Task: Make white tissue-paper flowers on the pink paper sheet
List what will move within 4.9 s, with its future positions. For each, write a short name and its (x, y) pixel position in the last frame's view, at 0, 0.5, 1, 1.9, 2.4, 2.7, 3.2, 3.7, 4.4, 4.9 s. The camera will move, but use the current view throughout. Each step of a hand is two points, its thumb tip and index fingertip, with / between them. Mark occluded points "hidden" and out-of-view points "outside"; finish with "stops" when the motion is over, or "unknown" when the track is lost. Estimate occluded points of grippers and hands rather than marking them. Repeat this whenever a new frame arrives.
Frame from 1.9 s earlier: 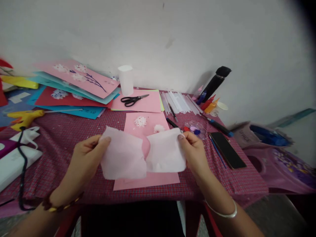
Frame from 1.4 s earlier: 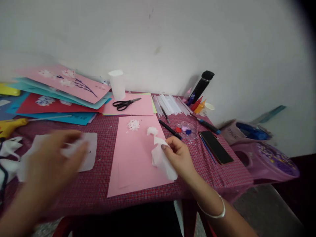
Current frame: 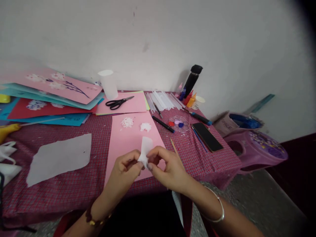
white tissue paper piece: (145, 153) (149, 156) (153, 161) (155, 170) (155, 171) (155, 175) (154, 178) (154, 169) (154, 163) (152, 157)
left hand: (142, 163)/(142, 169) (148, 164)/(145, 171) (152, 164)/(150, 165) (151, 161)/(152, 163) (149, 162)/(150, 167) (150, 169)/(152, 171) (148, 167)/(149, 172) (144, 157)/(144, 163) (147, 145)/(147, 148) (144, 141)/(143, 146)
right hand: (150, 165)/(148, 161) (154, 164)/(149, 166) (156, 161)/(152, 166) (155, 158)/(153, 164) (156, 159)/(155, 167) (157, 165)/(155, 172) (153, 163)/(151, 170) (154, 152)/(151, 158) (152, 144)/(149, 151) (149, 141)/(148, 140)

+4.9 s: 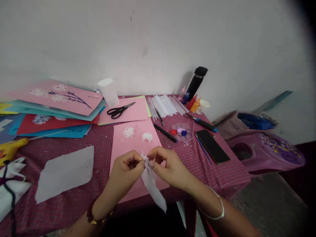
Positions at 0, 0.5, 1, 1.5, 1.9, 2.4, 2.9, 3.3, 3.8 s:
white tissue paper piece: (151, 182) (149, 175) (151, 175) (147, 176) (147, 178) (146, 173) (142, 168) (142, 167) (141, 170)
left hand: (143, 163)/(143, 169) (140, 162)/(140, 166) (140, 163)/(140, 174) (143, 192)/(141, 204) (141, 191)/(137, 204) (143, 185)/(138, 198) (140, 179)/(138, 167) (144, 175)/(144, 177) (142, 176)/(142, 178)
right hand: (149, 162)/(148, 161) (151, 156)/(150, 161) (155, 156)/(155, 160) (155, 196)/(152, 174) (155, 177)/(160, 181) (154, 183)/(149, 174) (149, 181)/(147, 179) (148, 177)/(147, 180) (147, 178)/(143, 181)

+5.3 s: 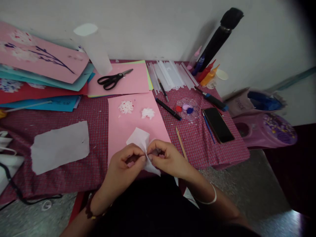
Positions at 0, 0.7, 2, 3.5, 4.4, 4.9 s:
white tissue paper piece: (144, 149) (145, 149) (146, 150) (147, 148) (150, 151) (152, 153)
left hand: (144, 157)/(144, 161) (144, 157)/(144, 163) (143, 164)/(140, 170) (147, 165)/(151, 167) (156, 164)/(154, 171) (160, 171)/(156, 172)
right hand: (149, 158)/(148, 157) (151, 157)/(150, 157) (154, 155)/(147, 140) (152, 157)/(152, 161) (157, 164)/(157, 162) (161, 169)/(159, 167)

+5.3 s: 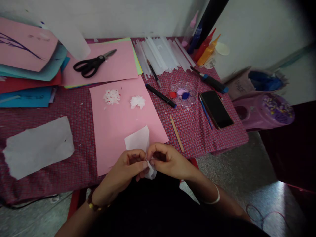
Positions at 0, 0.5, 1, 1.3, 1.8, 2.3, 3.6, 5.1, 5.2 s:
white tissue paper piece: (141, 146) (142, 146) (140, 153) (119, 146) (113, 150) (116, 154) (114, 153) (123, 151) (124, 149)
left hand: (150, 162)/(147, 166) (143, 153)/(140, 161) (138, 154)/(129, 156) (114, 145)/(112, 134) (122, 161)/(108, 148) (90, 178)/(83, 167) (124, 170)/(128, 162) (129, 168)/(130, 175) (126, 164)/(129, 160)
right hand: (151, 164)/(149, 161) (150, 161)/(144, 149) (152, 157)/(147, 138) (157, 143)/(154, 130) (136, 154)/(134, 151) (143, 149)/(141, 145) (145, 167)/(129, 153) (137, 165)/(138, 165) (136, 166)/(136, 163)

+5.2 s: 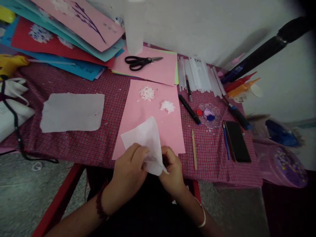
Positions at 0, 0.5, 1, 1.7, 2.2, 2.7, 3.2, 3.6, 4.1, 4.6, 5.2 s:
white tissue paper piece: (147, 142) (151, 149) (152, 139) (147, 137) (144, 135) (153, 141) (153, 144) (154, 150) (156, 144) (158, 138) (155, 139)
left hand: (143, 158)/(149, 155) (148, 155)/(151, 159) (146, 147)/(147, 155) (149, 151)/(153, 149) (148, 149)/(154, 147) (150, 149)/(158, 145) (152, 150)/(156, 149) (152, 160)/(163, 158) (152, 150)/(157, 149) (157, 149)/(161, 143) (157, 152)/(161, 150)
right hand: (152, 163)/(155, 160) (157, 155)/(158, 153) (152, 157)/(156, 148) (162, 157)/(160, 152) (162, 157)/(161, 155) (158, 154)/(159, 151) (158, 153)/(161, 150) (159, 154)/(160, 152) (160, 150)/(162, 151) (158, 153)/(161, 148) (159, 150)/(162, 149)

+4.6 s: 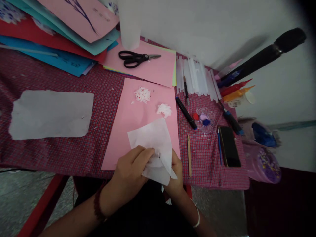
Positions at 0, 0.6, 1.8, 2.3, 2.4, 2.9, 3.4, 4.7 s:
white tissue paper piece: (154, 147) (150, 148) (143, 145) (142, 144) (142, 144) (146, 145) (146, 147) (146, 201)
left hand: (152, 160)/(157, 152) (152, 162)/(156, 161) (153, 166)/(155, 173) (155, 166)/(156, 172) (154, 165)/(156, 172) (159, 159)/(163, 169) (159, 169)/(160, 177) (139, 223)/(147, 234)
right hand: (153, 163)/(156, 157) (154, 159)/(157, 158) (165, 167)/(163, 168) (161, 169)/(159, 173) (162, 169)/(160, 172) (164, 165)/(163, 167) (164, 172)/(164, 174) (155, 235)/(156, 223)

